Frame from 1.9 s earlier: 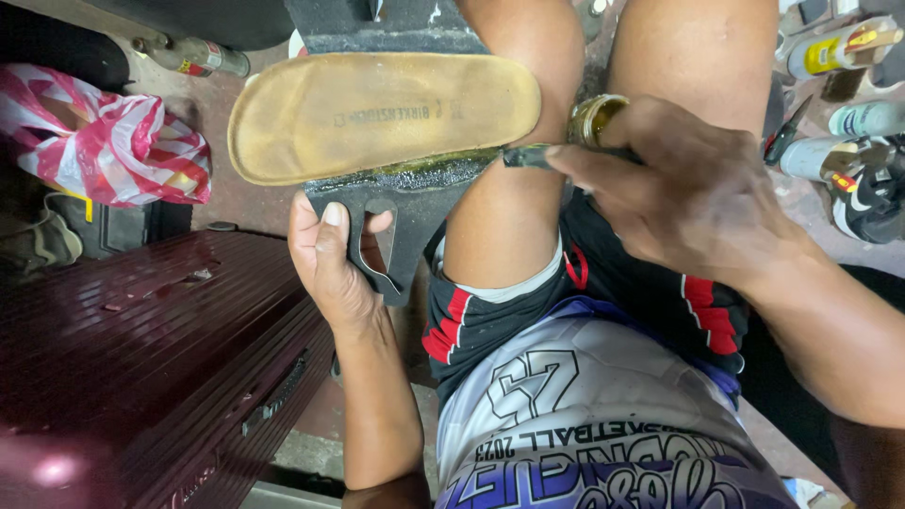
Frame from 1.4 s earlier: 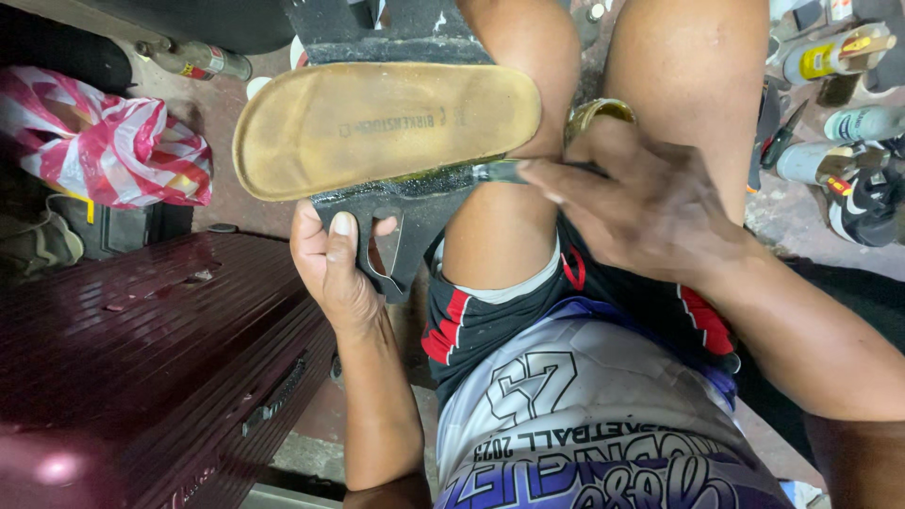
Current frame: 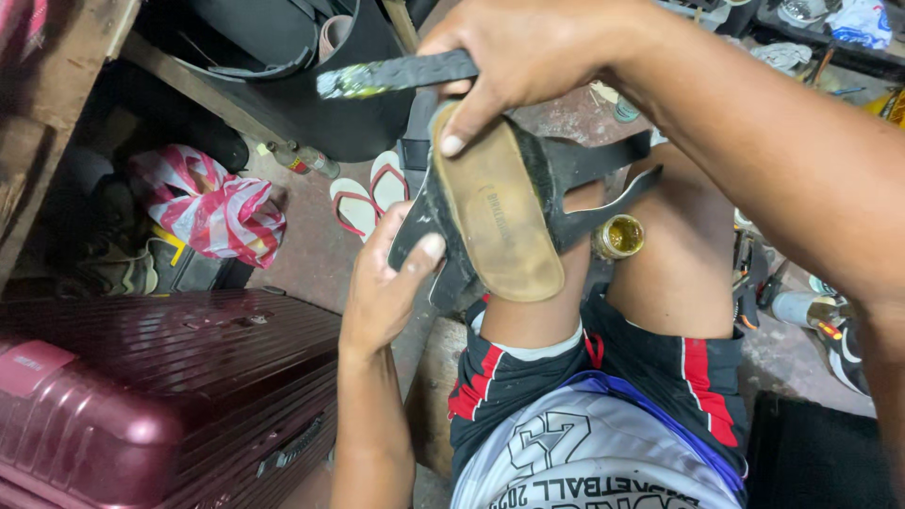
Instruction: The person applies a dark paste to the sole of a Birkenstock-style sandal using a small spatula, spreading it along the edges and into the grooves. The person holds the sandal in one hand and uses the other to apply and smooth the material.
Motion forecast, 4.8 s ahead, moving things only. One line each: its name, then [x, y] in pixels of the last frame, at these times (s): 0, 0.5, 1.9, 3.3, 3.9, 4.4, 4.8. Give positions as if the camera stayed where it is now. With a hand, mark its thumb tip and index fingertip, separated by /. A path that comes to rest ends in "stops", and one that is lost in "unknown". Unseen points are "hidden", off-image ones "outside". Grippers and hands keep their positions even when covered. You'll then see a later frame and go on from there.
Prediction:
tan sandal with black straps: [495, 209] [451, 219] [469, 192] [476, 201] [476, 197] stops
flat black spatula: [399, 73] hidden [692, 246] [500, 245] [466, 229] stops
left hand: [424, 239]/[433, 210] [389, 260]/[391, 250] [440, 234]/[426, 218] [432, 250]/[429, 224] [444, 253]/[426, 222] stops
right hand: [456, 147]/[464, 102] [615, 32]/[596, 77] [722, 234]/[702, 233] [520, 260]/[515, 233] [497, 248]/[479, 215] [502, 254]/[477, 213] [502, 258]/[476, 215]

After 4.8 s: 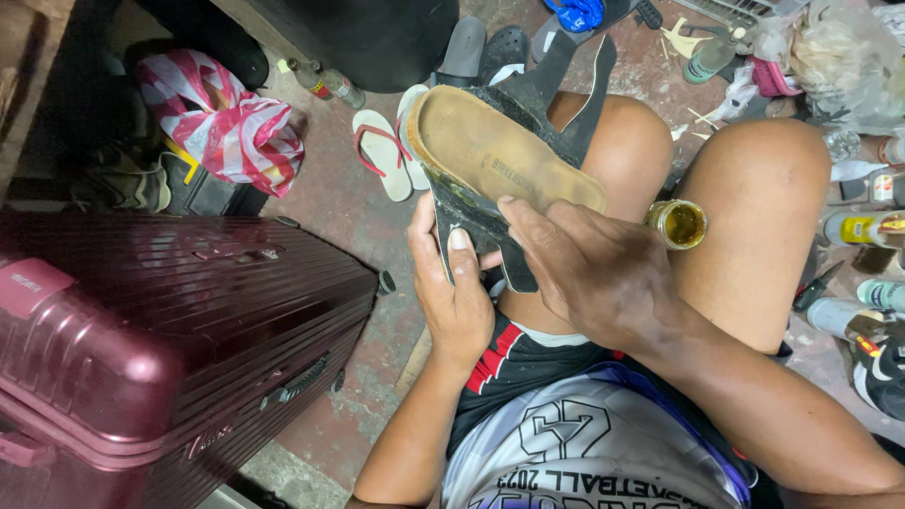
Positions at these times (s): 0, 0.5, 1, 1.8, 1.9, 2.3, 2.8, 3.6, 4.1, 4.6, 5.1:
tan sandal with black straps: [498, 158] [494, 155] [486, 150] [482, 154] [483, 154] [466, 142] [494, 140] [527, 137] [527, 137] [525, 134] [520, 136]
flat black spatula: [488, 213] [476, 198] [468, 194] [699, 195] [755, 203] [704, 210] [753, 229] [513, 162] [508, 161] [511, 161] [528, 189]
left hand: [455, 236]/[434, 189] [453, 234]/[432, 187] [446, 230]/[426, 183] [421, 209]/[410, 170] [417, 207]/[403, 171] [418, 191]/[401, 154] [422, 179]/[411, 146] [464, 187]/[453, 151] [466, 188]/[454, 151] [464, 188]/[449, 152] [460, 192]/[445, 156]
right hand: [527, 251]/[501, 193] [524, 236]/[495, 183] [523, 229]/[492, 176] [733, 205]/[735, 180] [797, 193]/[789, 179] [727, 232]/[733, 214] [792, 214]/[771, 211] [541, 213]/[525, 168] [536, 213]/[515, 164] [550, 189]/[537, 150] [535, 212]/[536, 172]

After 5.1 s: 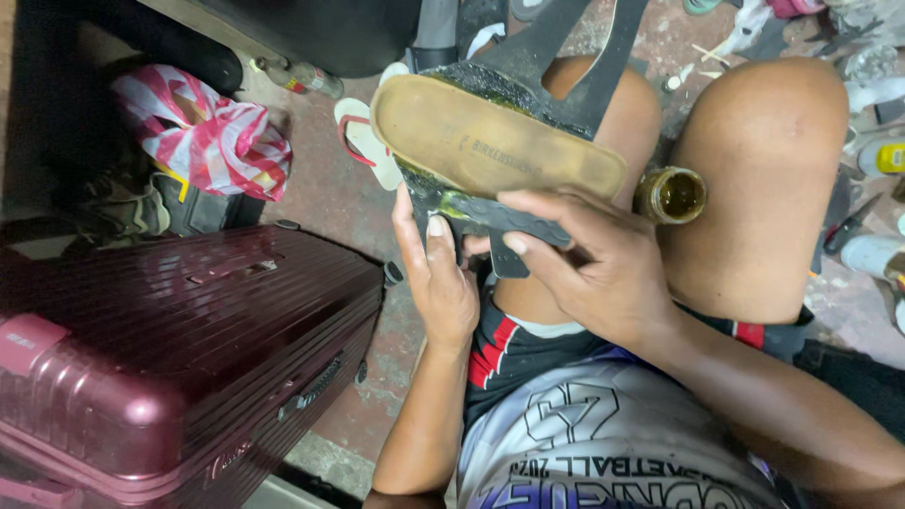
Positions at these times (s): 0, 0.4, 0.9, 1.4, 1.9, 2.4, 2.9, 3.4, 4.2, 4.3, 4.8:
tan sandal with black straps: [495, 146] [498, 150] [496, 150] [501, 155] [436, 141] [439, 121] [443, 124] [469, 127] [482, 121] stops
flat black spatula: [506, 219] [477, 224] [489, 227] [474, 216] [794, 167] [774, 174] [761, 178] outside [466, 175] [456, 172] [481, 183]
left hand: [433, 223]/[414, 178] [436, 224]/[413, 180] [434, 223]/[413, 179] [442, 229]/[415, 188] [401, 213]/[367, 182] [410, 197]/[391, 164] [411, 196]/[392, 162] [414, 199]/[406, 173] [418, 194]/[430, 172] stops
right hand: [518, 244]/[513, 197] [482, 252]/[481, 198] [495, 253]/[493, 205] [473, 242]/[470, 192] [788, 212]/[838, 160] [732, 220]/[716, 180] [799, 186]/[780, 161] outside [514, 212]/[484, 172] [501, 211]/[468, 170] [520, 227]/[484, 182]

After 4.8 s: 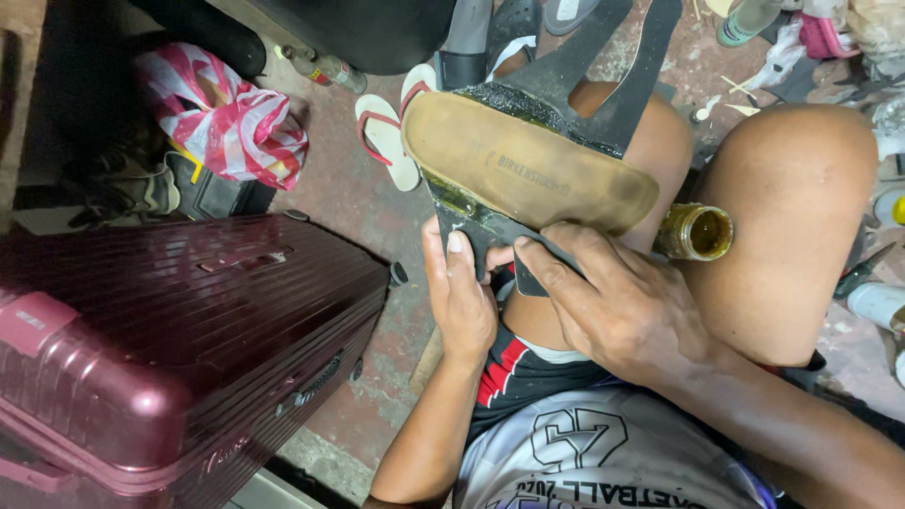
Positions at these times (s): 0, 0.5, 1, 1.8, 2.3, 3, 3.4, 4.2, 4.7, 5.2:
tan sandal with black straps: [526, 165] [526, 170] [525, 171] [525, 171] [527, 170] [506, 175] [505, 177] [470, 171] stops
flat black spatula: [520, 238] [532, 242] [501, 231] [527, 244] [514, 235] [506, 246] [520, 255] [807, 280] [784, 268] [771, 261]
left hand: [452, 235]/[465, 213] [452, 235]/[462, 211] [453, 240]/[465, 218] [454, 243]/[462, 216] [460, 248]/[466, 217] [444, 251]/[448, 221] [444, 254]/[449, 221] [412, 242]/[408, 210] [425, 246]/[418, 209] [421, 242]/[418, 212]
right hand: [554, 284]/[525, 239] [563, 289]/[533, 244] [532, 281]/[501, 235] [560, 300]/[532, 250] [559, 283]/[531, 221] [563, 297]/[529, 250] [564, 313]/[522, 258] [818, 286]/[840, 262] [719, 262]/[729, 248] [806, 265]/[779, 246]

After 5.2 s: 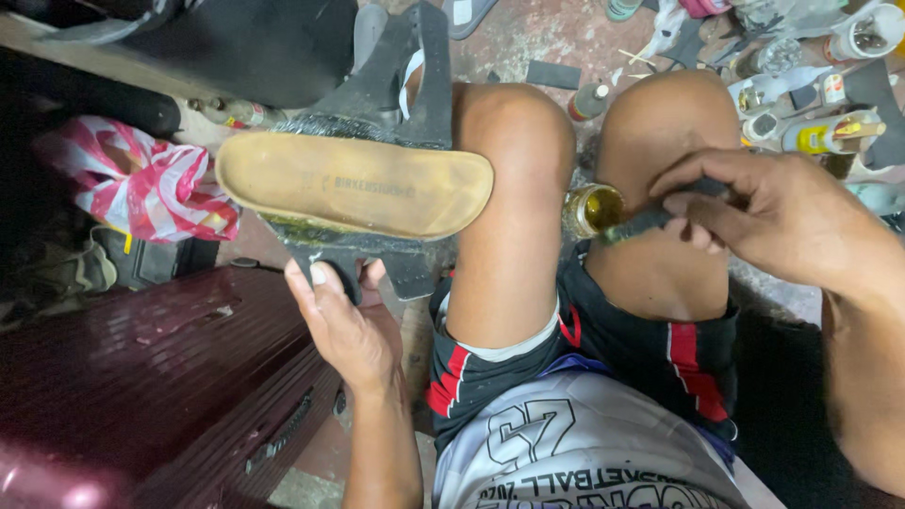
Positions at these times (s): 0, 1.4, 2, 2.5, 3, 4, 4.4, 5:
flat black spatula: [658, 215] [379, 252] [376, 253] [387, 256] [390, 258] [375, 256] [395, 260] [433, 266]
right hand: [687, 213]/[662, 200] [442, 288]/[389, 247] [423, 284]/[372, 256] [445, 296]/[393, 267] [439, 294]/[390, 264] [424, 293]/[381, 266] [439, 295]/[396, 265] [483, 272]/[468, 247]

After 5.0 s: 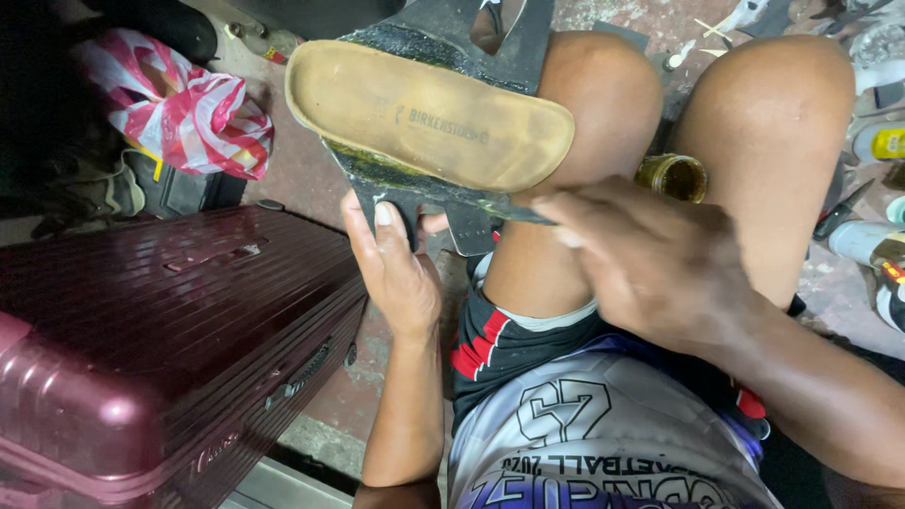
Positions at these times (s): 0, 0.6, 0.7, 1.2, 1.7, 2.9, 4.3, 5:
tan sandal with black straps: [430, 117] [389, 101] [408, 106] [428, 103] [439, 107] [443, 110] [439, 116] [438, 115]
flat black spatula: [516, 212] [652, 199] [673, 197] [772, 187] [680, 238] [508, 200] [516, 216] [473, 200]
left hand: [378, 208]/[381, 178] [356, 192]/[344, 172] [390, 167]/[376, 149] [380, 195]/[373, 168] [394, 200]/[394, 174] [388, 205]/[394, 174] [383, 209]/[388, 176] [384, 210]/[386, 179]
right hand: [572, 226]/[562, 195] [756, 203]/[752, 157] [736, 220]/[729, 167] [803, 188]/[789, 173] [725, 239]/[726, 207] [562, 253]/[510, 208] [566, 267]/[511, 222] [527, 251]/[478, 206]

